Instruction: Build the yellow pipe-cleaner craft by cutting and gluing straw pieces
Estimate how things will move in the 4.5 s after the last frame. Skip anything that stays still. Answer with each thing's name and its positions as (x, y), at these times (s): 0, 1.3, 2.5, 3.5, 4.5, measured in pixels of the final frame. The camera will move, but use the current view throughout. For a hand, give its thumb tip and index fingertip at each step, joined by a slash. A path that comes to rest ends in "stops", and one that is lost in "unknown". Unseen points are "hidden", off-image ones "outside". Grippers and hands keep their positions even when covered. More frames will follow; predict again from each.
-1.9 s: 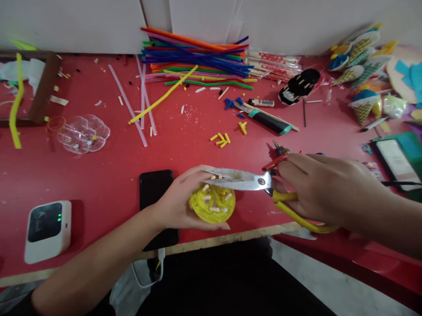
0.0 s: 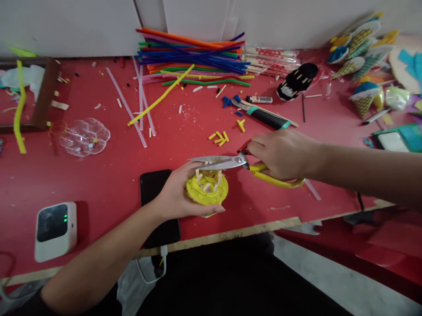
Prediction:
yellow pipe-cleaner craft with wooden sticks: (207, 188) (207, 175) (209, 201) (203, 183) (204, 185)
scissors with yellow and red handles: (241, 160) (275, 156) (282, 171) (274, 175) (273, 185)
left hand: (225, 216)/(212, 171) (219, 194)/(207, 162) (207, 246)/(224, 179) (191, 215)/(201, 147) (218, 217)/(207, 155)
right hand: (248, 164)/(250, 156) (278, 164)/(293, 159) (292, 170)/(297, 169) (280, 188)/(295, 186) (281, 199)/(295, 196)

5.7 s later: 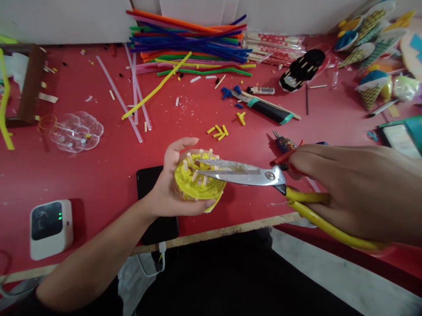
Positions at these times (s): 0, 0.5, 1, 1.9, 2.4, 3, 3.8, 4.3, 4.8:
yellow pipe-cleaner craft with wooden sticks: (199, 179) (199, 179) (200, 179) (201, 173) (199, 170) (197, 169) (205, 168) (207, 175) (209, 182)
scissors with yellow and red handles: (275, 176) (273, 176) (273, 176) (261, 162) (259, 150) (272, 149) (269, 161) (270, 166) (265, 167)
left hand: (216, 215)/(200, 145) (215, 208)/(201, 145) (214, 206)/(201, 145) (215, 198)/(199, 146) (215, 194)/(196, 145) (211, 191)/(195, 152) (216, 193)/(201, 146) (221, 204)/(200, 153) (221, 210)/(212, 165)
right hand: (289, 184)/(304, 189) (286, 184)/(301, 185) (282, 188)/(301, 184) (268, 170)/(283, 168) (262, 160)/(280, 161) (272, 159)/(292, 160) (277, 172)/(292, 172) (284, 173)/(299, 171) (281, 168)/(296, 168)

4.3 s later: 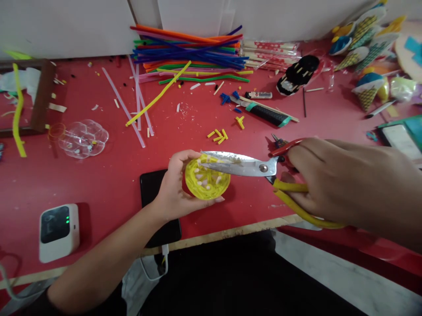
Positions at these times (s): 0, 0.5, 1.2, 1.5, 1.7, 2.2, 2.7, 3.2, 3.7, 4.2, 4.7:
yellow pipe-cleaner craft with wooden sticks: (208, 178) (210, 185) (212, 191) (213, 194) (214, 195) (217, 198) (210, 184) (209, 180) (208, 183) (208, 191) (206, 199)
scissors with yellow and red handles: (269, 169) (264, 169) (270, 174) (270, 173) (269, 174) (266, 172) (249, 155) (248, 141) (258, 155) (254, 162) (254, 164)
left hand: (222, 206)/(201, 157) (222, 212)/(213, 168) (224, 221)/(219, 173) (221, 228)/(219, 176) (221, 227)/(221, 175) (221, 230)/(221, 181) (219, 211)/(214, 164) (217, 205)/(212, 160) (211, 206)/(210, 160) (206, 219)/(214, 172) (203, 221)/(216, 178)
right hand: (282, 175)/(298, 173) (279, 170)/(294, 170) (282, 176)/(300, 174) (283, 175)/(298, 170) (274, 177)/(285, 163) (273, 171)/(281, 164) (255, 160)/(261, 149) (261, 147)/(264, 144) (268, 160)/(272, 157) (261, 171)/(264, 160) (259, 173)/(260, 158)

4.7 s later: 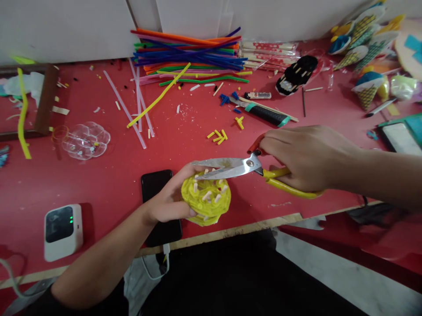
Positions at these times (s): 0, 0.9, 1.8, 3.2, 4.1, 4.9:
yellow pipe-cleaner craft with wooden sticks: (206, 198) (206, 201) (195, 168) (198, 169) (204, 173) (206, 180)
scissors with yellow and red handles: (253, 164) (256, 168) (234, 143) (251, 149) (252, 148) (253, 151)
left hand: (203, 220)/(215, 178) (199, 224)/(214, 175) (215, 183)/(190, 155) (210, 188)/(194, 151) (214, 190)/(200, 153) (212, 202)/(203, 160)
right hand: (259, 173)/(260, 158) (262, 170)/(263, 161) (239, 148)/(246, 146) (257, 158)/(267, 151) (259, 153)/(271, 139) (260, 152)/(276, 146)

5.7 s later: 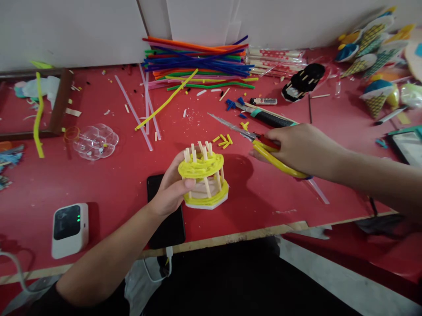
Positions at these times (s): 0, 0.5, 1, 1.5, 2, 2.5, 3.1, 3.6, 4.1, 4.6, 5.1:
yellow pipe-cleaner craft with wooden sticks: (203, 176) (201, 175) (205, 181) (209, 187) (205, 182) (210, 186) (211, 190) stops
scissors with yellow and red handles: (253, 138) (262, 156) (260, 169) (261, 169) (266, 156) (260, 165) (260, 167) stops
left hand: (196, 187)/(204, 155) (223, 200)/(198, 157) (229, 209)/(204, 161) (229, 214)/(209, 166) (222, 206)/(203, 165) (225, 209)/(211, 169) (223, 211)/(212, 171) (225, 214)/(214, 176) (224, 214)/(217, 173) (224, 216)/(216, 173) (225, 218)/(214, 172)
right hand: (253, 146)/(274, 154) (267, 171)/(281, 165) (270, 179)/(280, 169) (273, 172)/(285, 169) (274, 163)/(286, 161) (268, 168)/(284, 166) (271, 168)/(286, 168) (271, 167)/(284, 164) (272, 170)/(280, 168) (274, 169)/(282, 167) (277, 166)/(283, 166)

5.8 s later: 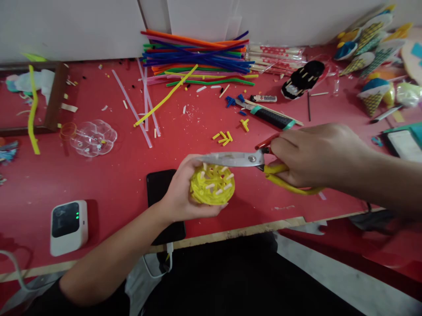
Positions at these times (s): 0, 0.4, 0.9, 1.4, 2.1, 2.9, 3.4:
yellow pipe-cleaner craft with wooden sticks: (212, 183) (209, 175) (212, 184) (215, 192) (214, 190) (212, 169) (209, 168)
scissors with yellow and red handles: (257, 159) (266, 138) (262, 160) (263, 163) (266, 153) (236, 122) (181, 107)
left hand: (225, 205)/(212, 166) (219, 199)/(204, 159) (217, 211)/(215, 164) (218, 216)/(222, 170) (213, 220)/(214, 167) (222, 193)/(206, 154) (221, 191)/(203, 154)
right hand: (268, 160)/(275, 159) (270, 153)/(277, 149) (276, 163)/(287, 163) (274, 163)/(280, 160) (276, 159)/(284, 156) (246, 131)/(259, 126) (198, 115)/(194, 107)

